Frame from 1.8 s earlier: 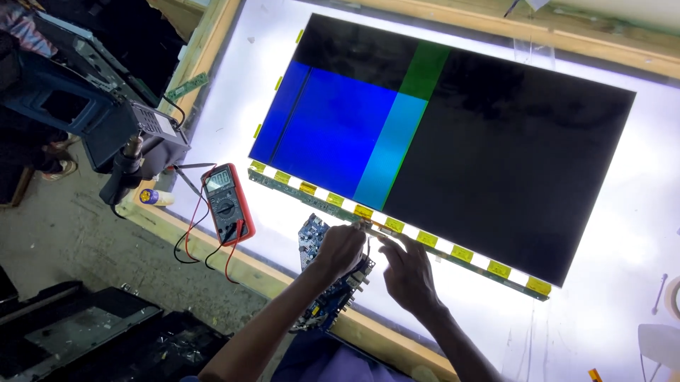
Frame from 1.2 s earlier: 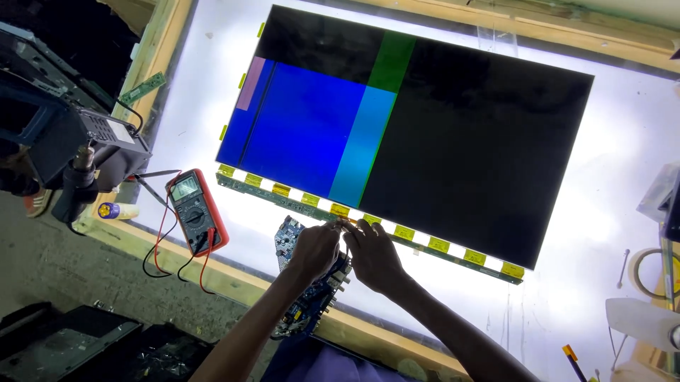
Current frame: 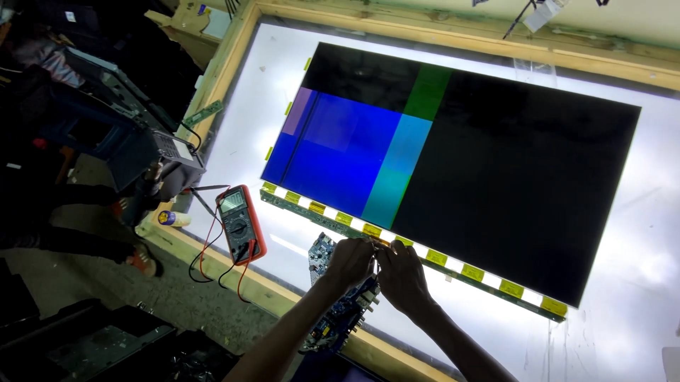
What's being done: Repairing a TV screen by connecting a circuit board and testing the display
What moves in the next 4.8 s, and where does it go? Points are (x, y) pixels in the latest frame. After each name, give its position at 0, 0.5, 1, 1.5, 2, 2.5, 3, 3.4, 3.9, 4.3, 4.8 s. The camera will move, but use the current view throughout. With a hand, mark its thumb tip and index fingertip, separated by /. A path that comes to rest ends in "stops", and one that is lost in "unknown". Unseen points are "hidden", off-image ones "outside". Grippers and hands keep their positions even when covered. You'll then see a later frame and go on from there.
right hand: (383, 269)/(379, 259) (380, 257)/(377, 252) (379, 259)/(379, 253) (378, 258)/(377, 250) (375, 259)/(379, 255) (383, 268)/(380, 260) (456, 311)/(486, 289) (503, 324)/(543, 310) (496, 321)/(538, 304) (426, 311)/(429, 291) (406, 298)/(399, 292)

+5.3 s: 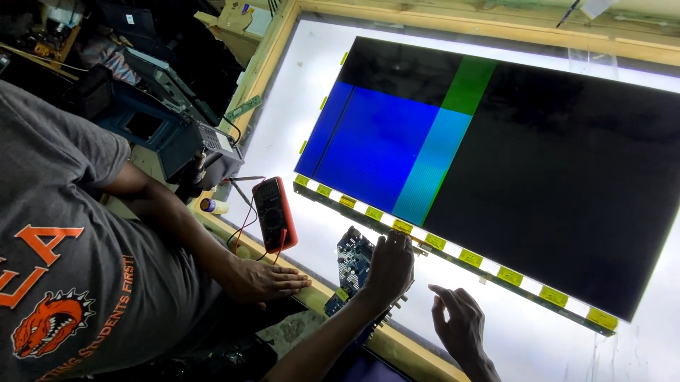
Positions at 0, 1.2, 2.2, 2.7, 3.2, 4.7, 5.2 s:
left hand: (408, 255)/(405, 240) (409, 259)/(402, 253) (408, 262)/(407, 247) (410, 259)/(407, 242) (405, 260)/(405, 239) (410, 275)/(409, 250) (406, 270)/(411, 253)
right hand: (438, 297)/(431, 290) (436, 296)/(431, 290) (437, 293)/(431, 289) (438, 295)/(431, 289) (434, 295)/(430, 290) (433, 296)/(429, 290) (439, 277)/(438, 256)

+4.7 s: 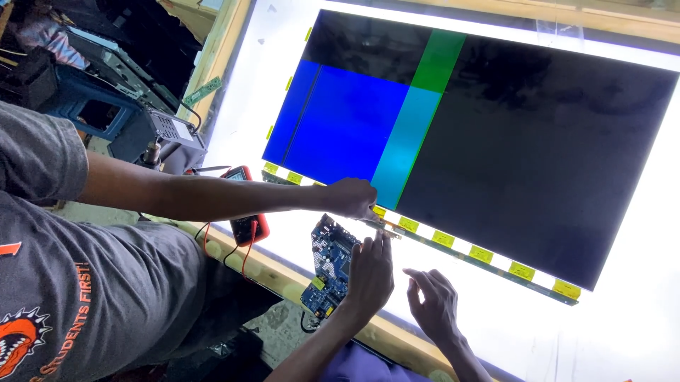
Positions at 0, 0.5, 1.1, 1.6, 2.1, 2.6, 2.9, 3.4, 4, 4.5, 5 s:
left hand: (386, 259)/(383, 235) (382, 255)/(386, 238) (390, 225)/(393, 218) (392, 233)/(394, 217) (380, 232)/(384, 216) (378, 236)/(381, 218) (380, 230)/(385, 214) (392, 250)/(390, 230) (303, 172)/(304, 149) (322, 167)/(326, 162) (294, 181)/(282, 156)
right hand: (410, 279)/(405, 274) (414, 260)/(412, 239) (397, 252)/(396, 227) (399, 256)/(399, 233) (407, 264)/(405, 238) (404, 263)/(405, 235) (404, 263)/(407, 232) (401, 259)/(402, 233) (411, 254)/(406, 234) stops

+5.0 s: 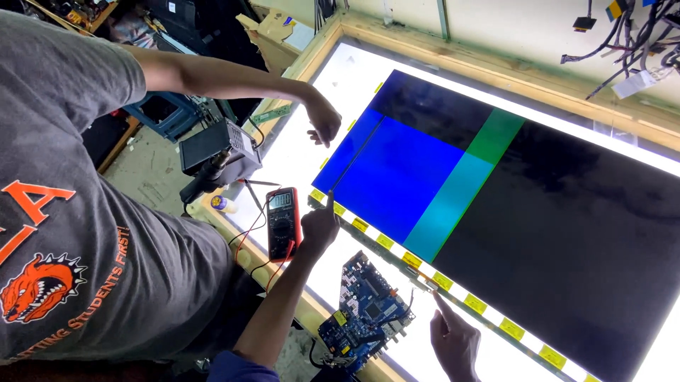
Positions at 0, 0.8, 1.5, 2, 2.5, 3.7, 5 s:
left hand: (334, 214)/(329, 189) (322, 261)/(322, 271) (318, 264)/(322, 274) stops
right hand: (439, 313)/(438, 293) (437, 310)/(433, 292) (449, 322)/(437, 311) outside outside (503, 370)/(509, 348) (433, 313)/(433, 301)

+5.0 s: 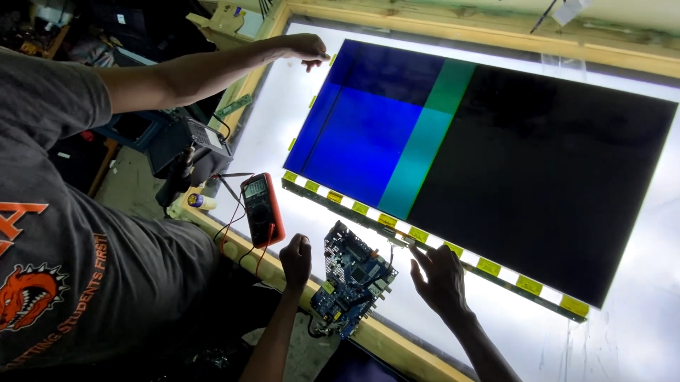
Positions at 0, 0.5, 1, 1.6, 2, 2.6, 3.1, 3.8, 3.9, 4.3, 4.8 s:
left hand: (303, 240)/(307, 249) (303, 239)/(306, 249) (303, 239)/(306, 248) (309, 236)/(313, 244) (375, 251)/(389, 235) (379, 249)/(386, 237) (382, 246)/(381, 243) stops
right hand: (416, 260)/(413, 248) (418, 259)/(416, 245) (419, 259)/(416, 245) (417, 258)/(412, 248) (404, 249)/(391, 239) (401, 250)/(392, 239) (399, 248)/(390, 231) stops

